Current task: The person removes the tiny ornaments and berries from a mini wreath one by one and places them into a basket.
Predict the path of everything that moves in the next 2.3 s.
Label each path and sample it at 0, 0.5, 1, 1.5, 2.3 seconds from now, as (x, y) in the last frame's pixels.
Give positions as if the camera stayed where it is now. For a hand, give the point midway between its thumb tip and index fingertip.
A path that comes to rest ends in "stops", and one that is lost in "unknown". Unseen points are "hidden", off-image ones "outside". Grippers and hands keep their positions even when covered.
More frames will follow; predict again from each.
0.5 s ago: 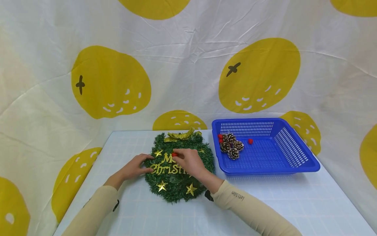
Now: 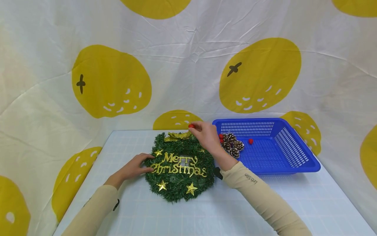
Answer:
small red berry ornament: (191, 126) (208, 116) (220, 117) (225, 121) (224, 137)
right hand: (188, 126) (206, 115) (219, 116) (225, 122) (226, 128)

